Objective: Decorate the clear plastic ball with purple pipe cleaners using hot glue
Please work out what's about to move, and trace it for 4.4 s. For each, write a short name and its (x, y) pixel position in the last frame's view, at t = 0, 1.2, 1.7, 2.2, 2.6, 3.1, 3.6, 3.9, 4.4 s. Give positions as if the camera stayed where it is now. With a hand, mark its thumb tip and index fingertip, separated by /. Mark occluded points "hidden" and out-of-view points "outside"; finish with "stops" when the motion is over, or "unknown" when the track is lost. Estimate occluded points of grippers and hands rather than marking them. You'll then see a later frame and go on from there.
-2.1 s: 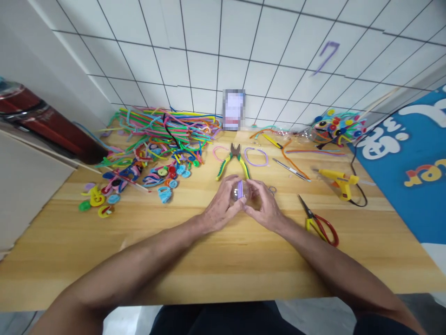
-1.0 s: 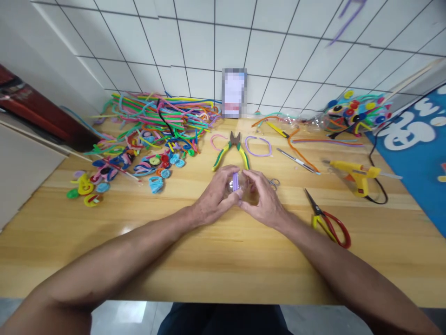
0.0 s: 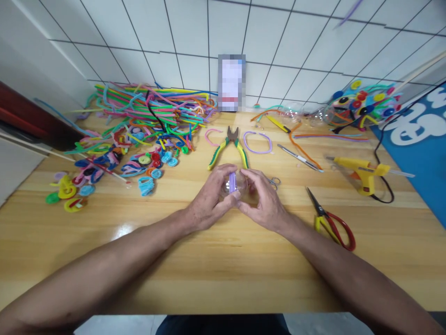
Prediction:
purple pipe cleaner loop: (258, 142) (258, 142) (258, 142) (258, 142) (258, 142) (258, 142) (258, 142) (286, 107) (297, 108)
right hand: (234, 199)/(237, 170) (237, 198)/(237, 171) (237, 197)/(237, 171) (236, 197)/(237, 170) (237, 197)/(237, 171) (244, 190)/(245, 168) (264, 139)/(265, 137) (276, 116)/(283, 124) (291, 108)/(299, 118)

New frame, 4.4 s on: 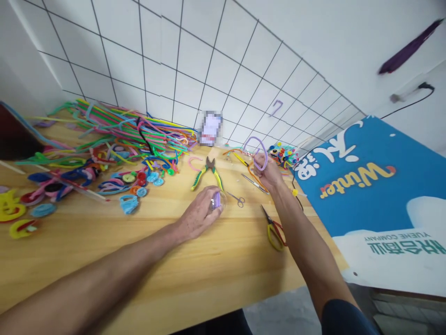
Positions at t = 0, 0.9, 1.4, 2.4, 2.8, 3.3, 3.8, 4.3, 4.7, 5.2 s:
purple pipe cleaner loop: (255, 154) (240, 181) (236, 185) (235, 188) (238, 185) (237, 186) (250, 183) (245, 201) (238, 205) (238, 207)
right hand: (252, 154)/(255, 159) (243, 175)/(245, 178) (232, 180)/(239, 186) (225, 190)/(230, 192) (233, 179)/(238, 183) (239, 181)/(239, 182) (255, 174)/(249, 178) (251, 190)/(248, 198) (242, 194)/(240, 190) (231, 178)/(229, 177)

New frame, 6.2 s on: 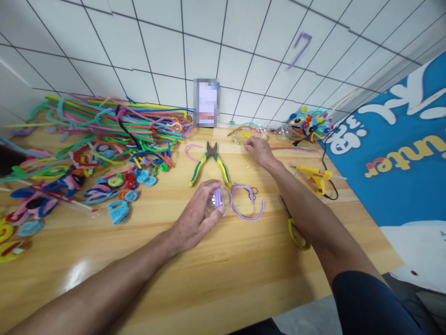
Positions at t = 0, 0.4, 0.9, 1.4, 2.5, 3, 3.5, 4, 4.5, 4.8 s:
yellow utility knife: (246, 135) (246, 135) (246, 135) (247, 135) (244, 141) (237, 141) stops
silver and black pen: (272, 173) (272, 173) (272, 173) (272, 173) (272, 173) (272, 173) (272, 173) (272, 173) (254, 160) (238, 148)
right hand: (247, 146)/(244, 146) (245, 144)/(239, 143) (244, 143)/(238, 144) (252, 142)/(250, 141) (252, 145)/(247, 144) (244, 144)/(237, 142) (243, 144)/(237, 143) (264, 150)/(261, 150) (260, 162)/(256, 163) (243, 151)/(240, 151)

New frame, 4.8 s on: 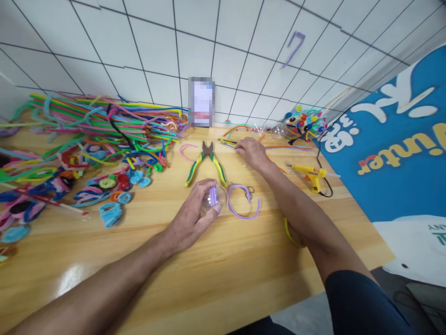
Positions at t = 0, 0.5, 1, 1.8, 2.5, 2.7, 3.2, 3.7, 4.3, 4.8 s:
left hand: (217, 206)/(219, 185) (217, 206)/(219, 184) (217, 206)/(219, 184) (217, 206)/(219, 184) (217, 206)/(219, 184) (217, 205)/(219, 184) (217, 206)/(219, 185) (217, 208)/(219, 187) (218, 212)/(220, 190) (221, 213)/(223, 191)
right hand: (239, 150)/(236, 150) (244, 151)/(241, 151) (244, 148)/(241, 148) (244, 141)/(239, 144) (244, 145)/(240, 144) (244, 146)/(240, 147) (249, 145)/(246, 146) (224, 223)/(223, 225) (216, 236)/(221, 238) (239, 209)/(235, 214)

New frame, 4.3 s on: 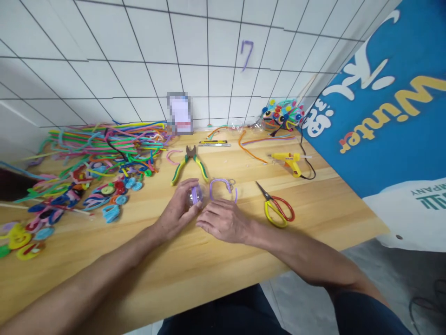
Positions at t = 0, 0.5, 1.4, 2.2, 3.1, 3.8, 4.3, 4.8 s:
small metal scissors: (229, 182) (229, 182) (227, 183) (226, 183) (230, 168) (208, 200) stops
right hand: (196, 222)/(202, 224) (211, 196)/(211, 201) (232, 178)/(232, 179) (230, 180)/(232, 182) (233, 170)/(231, 169) (211, 200)/(214, 203) stops

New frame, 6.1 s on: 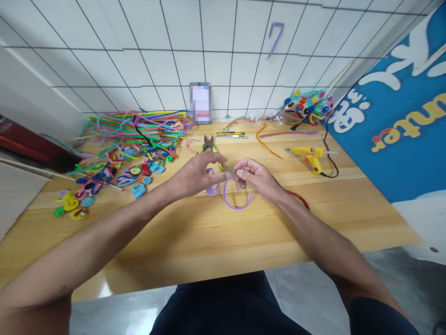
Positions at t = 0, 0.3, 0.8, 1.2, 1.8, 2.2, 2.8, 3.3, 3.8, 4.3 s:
small metal scissors: (241, 181) (247, 178) (251, 171) (252, 159) (254, 160) (251, 158) (251, 172) (260, 156) (257, 164) (258, 180)
left hand: (228, 175)/(226, 164) (237, 181)/(238, 176) (250, 174)/(245, 173) (236, 154)/(229, 157) (212, 129)/(203, 145) (192, 141)/(180, 152) (236, 165)/(223, 169) (220, 146)/(204, 153) (190, 153)/(180, 167) (215, 153)/(203, 164)
right hand: (233, 172)/(235, 171) (241, 167)/(241, 168) (247, 161)/(245, 162) (251, 153)/(252, 152) (255, 157)/(251, 157) (253, 159)/(250, 160) (244, 168)/(245, 166) (259, 153)/(258, 152) (251, 161)/(251, 150) (234, 113)/(239, 129)

